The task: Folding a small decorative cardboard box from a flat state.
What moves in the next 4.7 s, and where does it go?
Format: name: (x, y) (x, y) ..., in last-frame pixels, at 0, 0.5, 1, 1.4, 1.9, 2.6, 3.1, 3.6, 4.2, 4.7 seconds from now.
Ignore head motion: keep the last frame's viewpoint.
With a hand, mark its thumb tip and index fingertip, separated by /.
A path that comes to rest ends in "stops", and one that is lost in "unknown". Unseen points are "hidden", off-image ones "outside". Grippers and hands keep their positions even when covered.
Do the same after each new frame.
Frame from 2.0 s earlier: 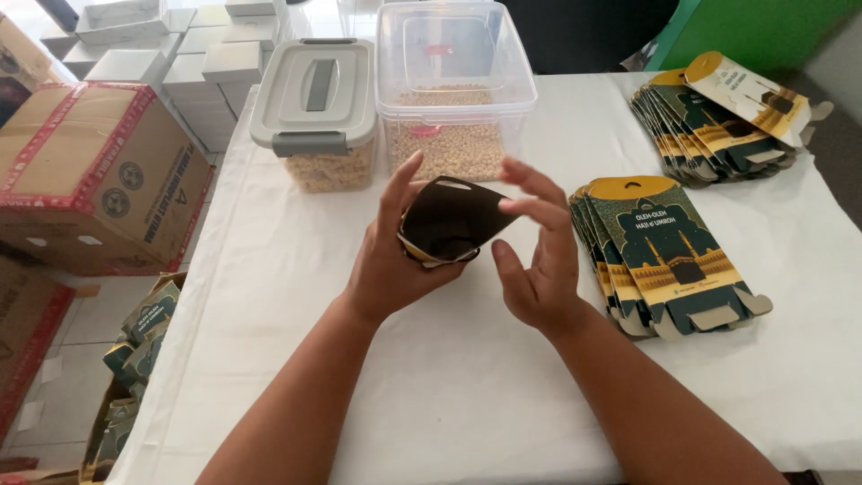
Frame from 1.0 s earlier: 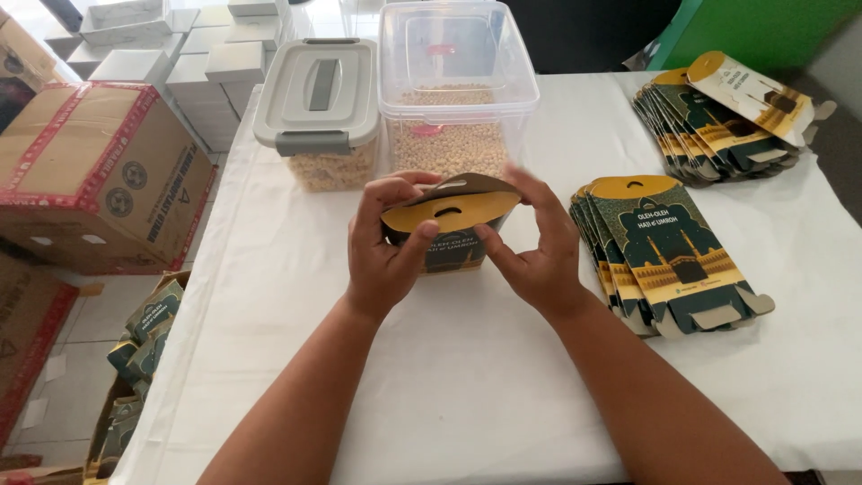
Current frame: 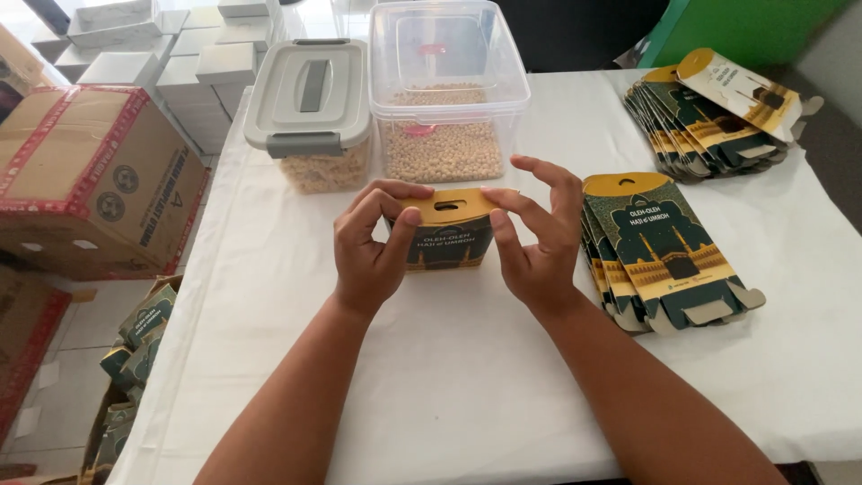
green and gold decorative cardboard box: (447, 230) (445, 223) (441, 195) (413, 208) (198, 278) (172, 349) (137, 361) stops
green and gold decorative cardboard box: (660, 244) (660, 244) (660, 244) (660, 244) (660, 244) (660, 244) (660, 244) (660, 244) (665, 223) (429, 211)
left hand: (417, 205)/(405, 231) (403, 212)/(385, 149) (425, 221)/(391, 161) (406, 234)/(370, 180) (129, 294)/(125, 278) (187, 379)/(166, 358) (209, 211)/(188, 180) (456, 253)/(449, 223) (447, 248)/(446, 227) (364, 190)/(410, 201)
right hand: (500, 214)/(482, 198) (487, 209)/(520, 152) (477, 214)/(477, 191) (461, 219)/(464, 230) (463, 236)/(463, 235) (461, 245)/(457, 239) (453, 249)/(451, 239) (533, 189)/(539, 186) (665, 253)/(670, 255) (463, 211)/(456, 219)

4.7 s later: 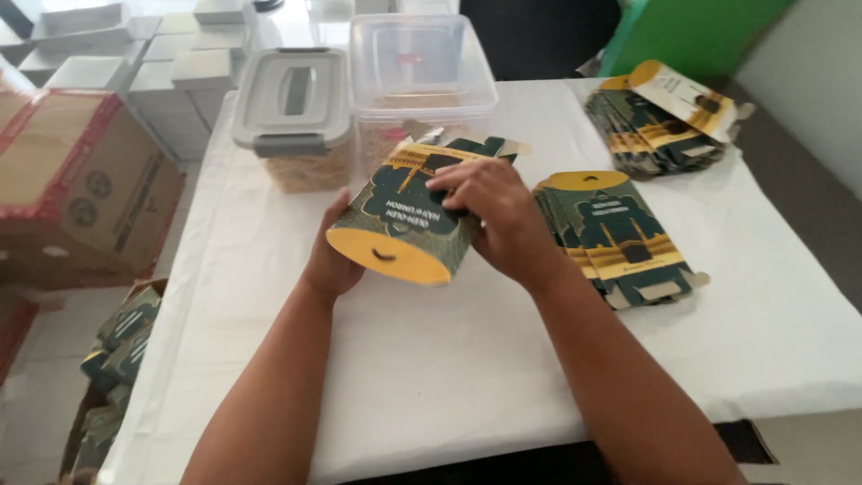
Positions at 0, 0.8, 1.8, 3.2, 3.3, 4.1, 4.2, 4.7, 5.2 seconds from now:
green and gold decorative cardboard box: (415, 205) (422, 182) (448, 211) (437, 217) (442, 215) (443, 221) (443, 219) (441, 213) (466, 201)
left hand: (353, 187)/(397, 198) (454, 277)/(389, 162) (456, 260)/(447, 213) (474, 292)/(464, 226) (479, 289)/(454, 235) (450, 253)/(441, 237) (450, 251)/(441, 238) (413, 234)/(362, 147) (455, 237)/(448, 203)
right hand: (447, 202)/(441, 210) (422, 254)/(423, 184) (466, 230)/(486, 195) (475, 263)/(477, 217) (477, 254)/(476, 217) (459, 238)/(470, 228) (460, 236)/(473, 229) (442, 247)/(483, 215) (508, 187)/(492, 172)

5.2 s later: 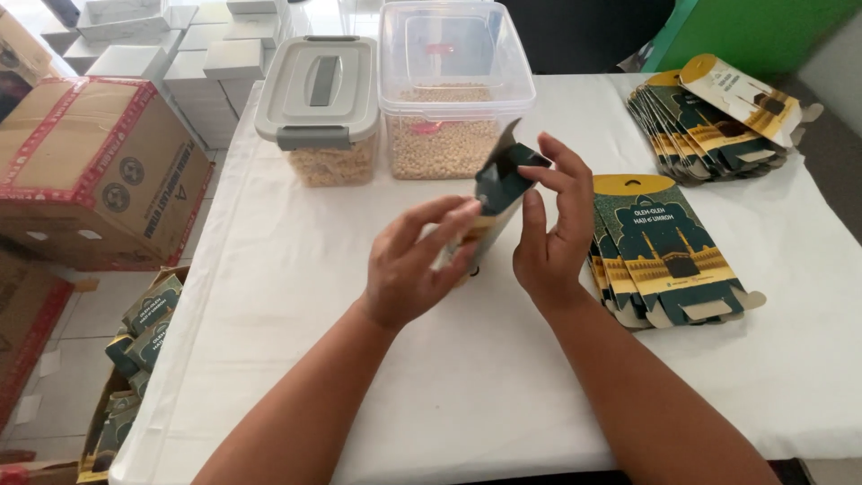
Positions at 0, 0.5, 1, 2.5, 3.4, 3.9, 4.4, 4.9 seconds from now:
green and gold decorative cardboard box: (493, 205) (475, 224) (469, 223) (461, 204) (482, 206) (462, 209) (444, 205) (444, 208)
left hand: (478, 243)/(473, 206) (477, 277)/(485, 245) (478, 265)/(469, 224) (437, 229)/(422, 197) (477, 240)/(461, 212) (462, 236)/(461, 202) (436, 219)/(450, 199) (451, 228)/(458, 208)
right hand: (541, 192)/(523, 174) (505, 246)/(489, 222) (481, 259)/(501, 235) (511, 202)/(497, 205) (477, 214)/(484, 229) (505, 210)/(468, 188) (488, 221)/(466, 194) (467, 218)/(466, 211)

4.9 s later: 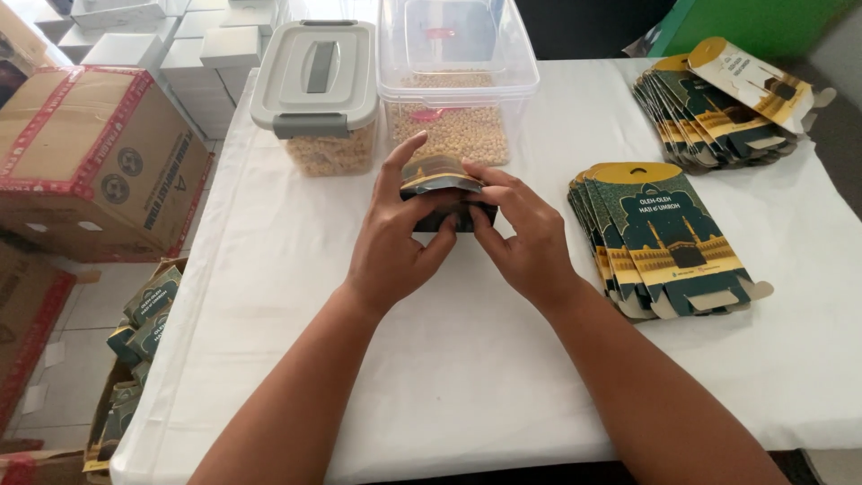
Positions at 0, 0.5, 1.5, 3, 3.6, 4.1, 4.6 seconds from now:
green and gold decorative cardboard box: (444, 195) (440, 193) (442, 188) (466, 208) (456, 212) (467, 222) (470, 204)
left hand: (451, 216)/(459, 195) (454, 207)/(446, 199) (468, 255)/(404, 147) (487, 262)/(456, 207) (463, 245)/(434, 156) (468, 266)/(453, 203) (457, 230)/(445, 180)
right hand: (468, 205)/(467, 199) (461, 220)/(460, 183) (451, 247)/(479, 199) (473, 225)/(503, 163) (445, 244)/(487, 163) (462, 255)/(495, 191) (460, 235)/(550, 160)

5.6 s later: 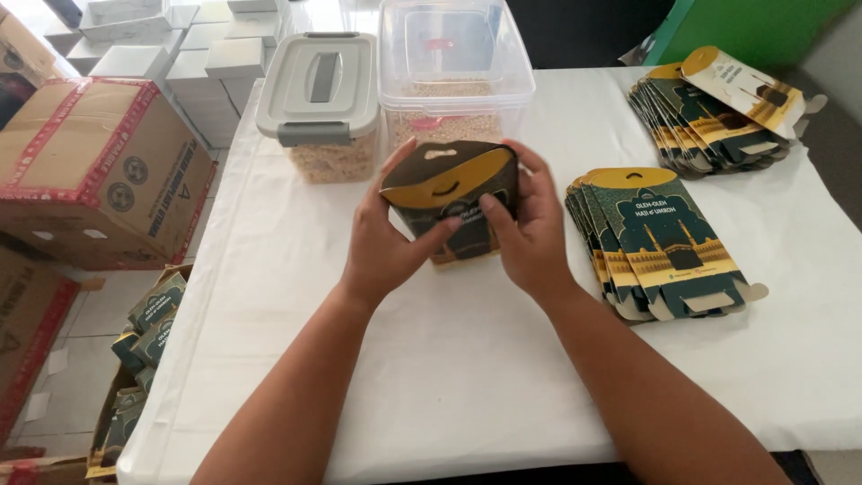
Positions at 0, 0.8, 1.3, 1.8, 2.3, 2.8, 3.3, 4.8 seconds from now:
green and gold decorative cardboard box: (453, 202) (457, 218) (442, 208) (440, 218) (445, 218) (442, 229) (451, 227) (441, 192)
left hand: (462, 223)/(410, 134) (464, 236)/(449, 162) (481, 252)/(403, 143) (403, 195)/(407, 155) (409, 193)/(405, 177) (445, 218)/(422, 218) (449, 214)/(433, 217) (419, 214)/(385, 141)
right hand: (478, 200)/(505, 143) (516, 219)/(512, 209) (491, 215)/(487, 197) (490, 197)/(479, 181) (491, 202)/(501, 164) (481, 210)/(490, 210) (473, 220)/(455, 190) (464, 204)/(473, 189)

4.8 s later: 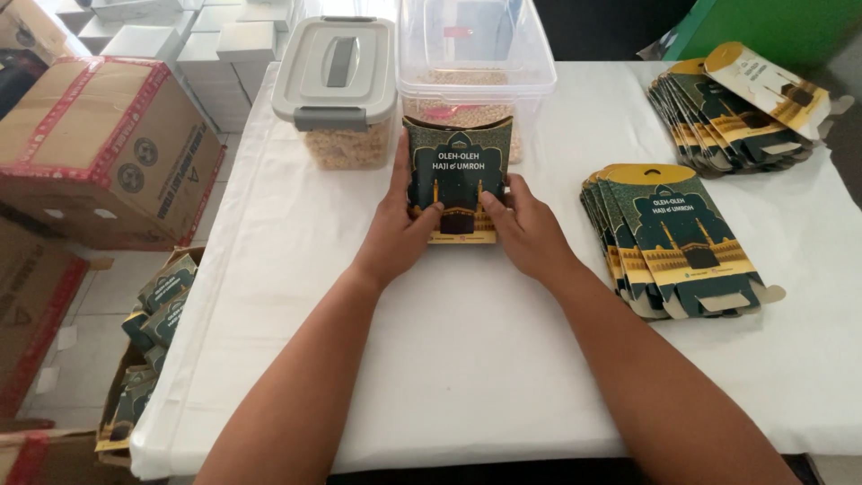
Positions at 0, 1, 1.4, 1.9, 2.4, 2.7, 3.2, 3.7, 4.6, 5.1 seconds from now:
green and gold decorative cardboard box: (458, 182) (142, 315) (173, 329) (166, 325) stops
green and gold decorative cardboard box: (680, 237) (680, 237) (680, 237) (680, 237) (680, 237) (680, 237) (680, 237) (748, 131) (476, 177) (460, 179)
left hand: (435, 203)/(403, 128) (122, 344)/(94, 327) (210, 364)/(188, 333) (202, 386)/(168, 378) (206, 403)/(161, 391) (71, 289)/(69, 298) (490, 260)/(490, 241) (496, 258)/(500, 246) (466, 223)/(437, 175) (476, 249)/(421, 153)
right hand: (481, 195)/(488, 180) (474, 217)/(471, 237) (477, 218)/(471, 236) (474, 229)/(473, 240) (472, 232)/(474, 237) (461, 230)/(473, 230) (624, 237)/(667, 219) (810, 138)/(810, 129) (497, 218)/(528, 151) (490, 223)/(573, 144)

